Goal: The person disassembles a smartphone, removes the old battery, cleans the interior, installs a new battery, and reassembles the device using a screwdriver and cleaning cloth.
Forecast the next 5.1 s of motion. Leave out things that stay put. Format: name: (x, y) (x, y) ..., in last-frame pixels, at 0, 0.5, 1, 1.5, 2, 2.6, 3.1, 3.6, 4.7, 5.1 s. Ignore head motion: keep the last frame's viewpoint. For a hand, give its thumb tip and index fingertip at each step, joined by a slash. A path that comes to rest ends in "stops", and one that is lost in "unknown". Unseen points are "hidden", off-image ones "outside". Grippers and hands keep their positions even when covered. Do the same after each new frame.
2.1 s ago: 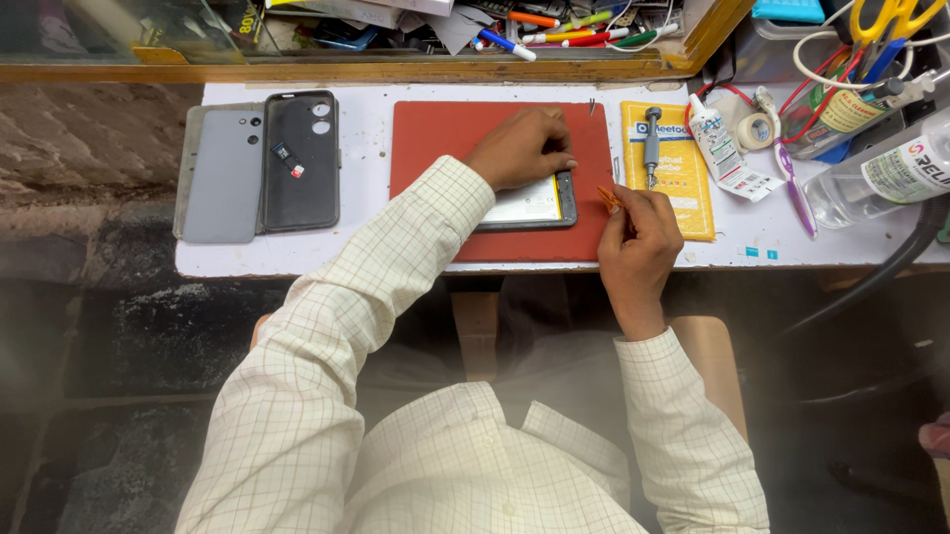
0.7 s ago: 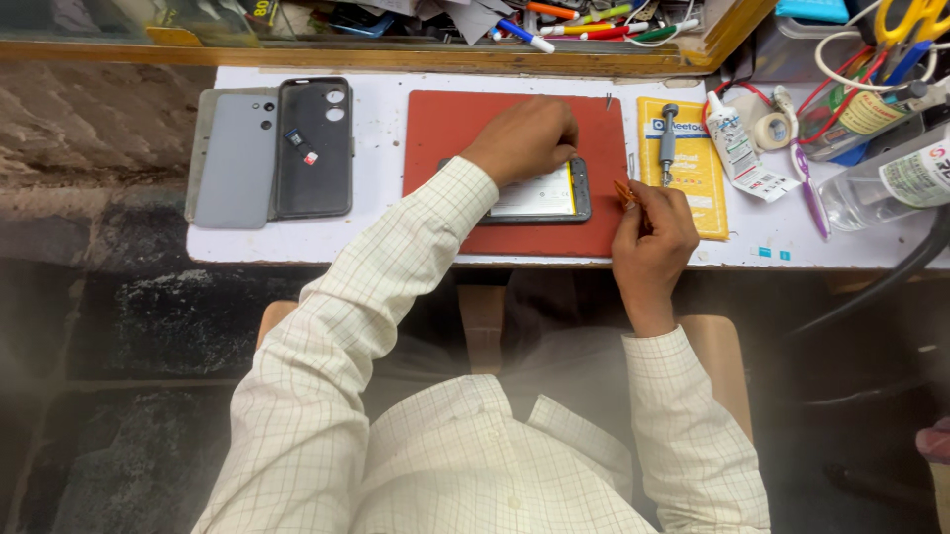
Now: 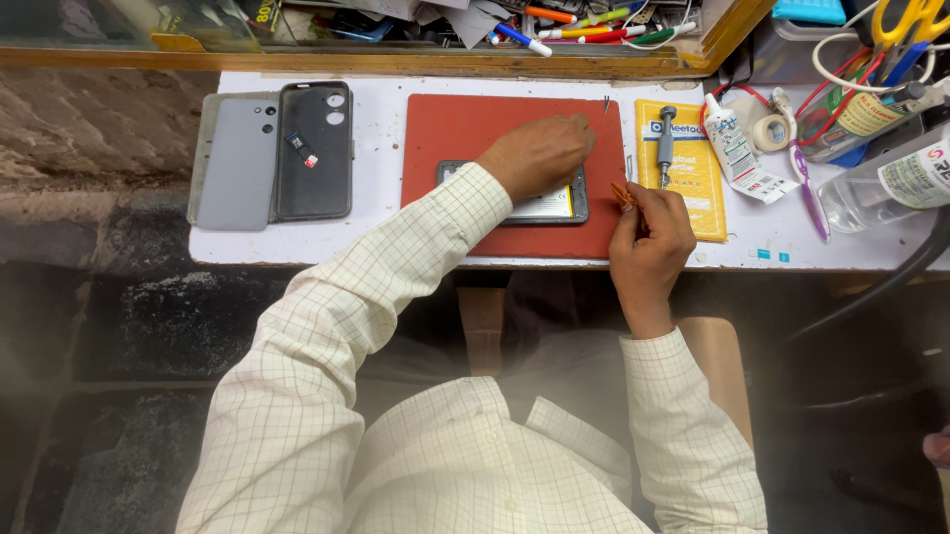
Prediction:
orange cleaning cloth: (622, 196) (637, 191) (636, 171) (602, 147) (568, 146) stops
grey precision screwdriver: (665, 144) (665, 144) (665, 144) (665, 144) (665, 144) (655, 160) (578, 119) (553, 100) (567, 92) (562, 93)
left hand: (567, 154)/(564, 152) (297, 134)/(315, 166) (315, 237)/(312, 238) (387, 278)/(387, 276) (343, 322)/(321, 271) (369, 285)/(355, 301) (494, 166)/(489, 127) (521, 128)/(520, 139) (499, 131)/(495, 134) (475, 120)/(485, 118)
right hand: (632, 205)/(632, 185) (643, 199)/(644, 183) (647, 181)/(643, 163) (618, 154)/(628, 126) (403, 413)/(372, 327) (659, 156)/(683, 136) (597, 110)/(613, 73) (553, 96)/(572, 64) (576, 90)/(606, 51) (571, 93)/(598, 53)

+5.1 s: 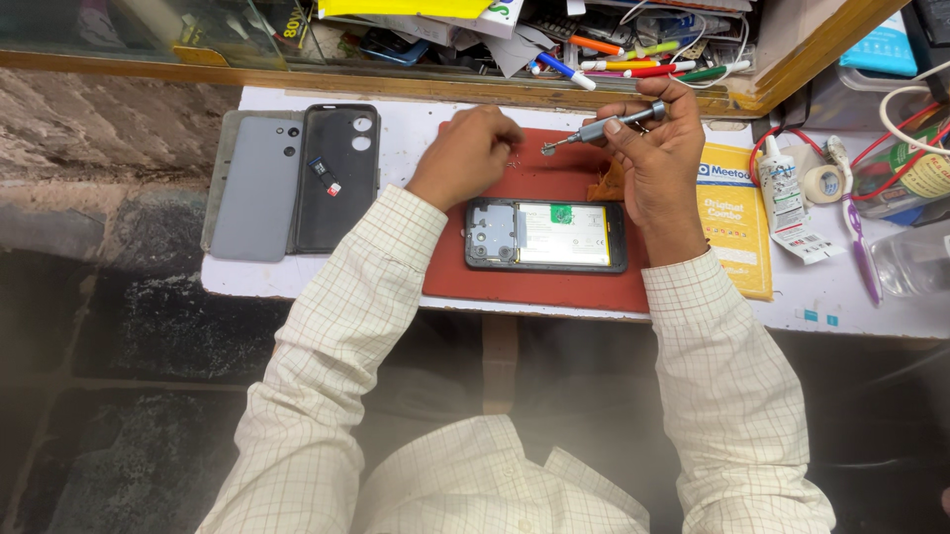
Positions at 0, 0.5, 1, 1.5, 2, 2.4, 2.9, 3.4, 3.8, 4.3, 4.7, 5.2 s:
left hand: (504, 144)/(514, 142) (547, 154)/(552, 141) (537, 142)/(539, 146) (514, 147)/(516, 146) (540, 138)/(533, 128) (552, 142)/(543, 143) (535, 120)/(534, 119) (539, 119)/(539, 114) (537, 113)/(538, 108) (534, 113)/(534, 109) (537, 120)/(534, 119) (533, 122)/(526, 117)
right hand: (611, 125)/(643, 85) (599, 127)/(629, 89) (607, 122)/(640, 86) (610, 121)/(643, 86) (596, 130)/(630, 90) (584, 137)/(611, 105) (608, 114)/(640, 88) (597, 119)/(614, 107) (586, 133)/(611, 107) (601, 129)/(634, 100) (612, 118)/(635, 96) (618, 122)/(651, 95)

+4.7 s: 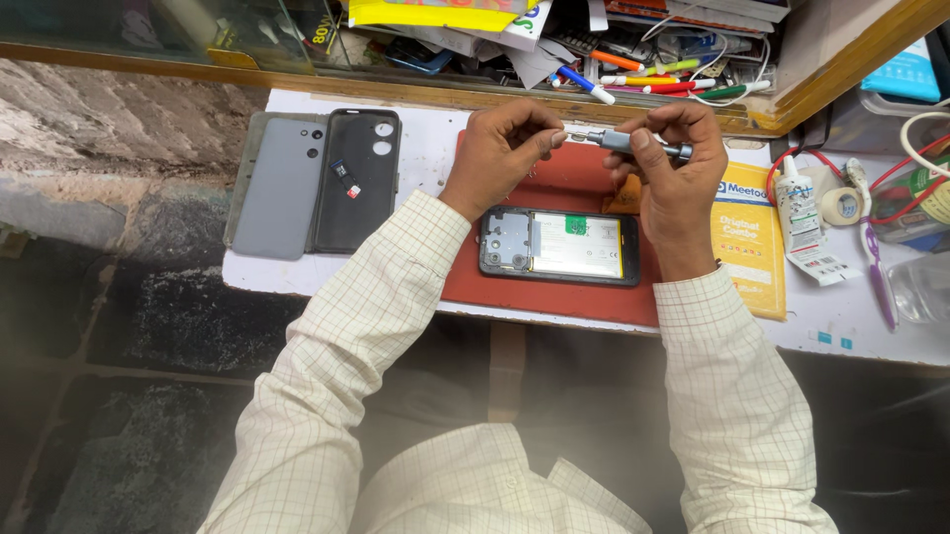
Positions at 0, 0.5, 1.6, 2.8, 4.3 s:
grey precision screwdriver: (628, 144) (641, 141) (666, 305) (646, 298) (656, 284)
opened smartphone with exposed battery: (558, 245) (558, 245) (541, 275) (546, 272) (551, 265)
left hand: (561, 136)/(558, 135) (557, 138)/(551, 132) (481, 314)/(476, 230) (519, 317)/(506, 230) (502, 322)/(503, 209)
right hand: (636, 136)/(659, 116) (642, 141)/(675, 115) (654, 317)/(662, 295) (634, 299)/(638, 274) (649, 281)/(650, 260)

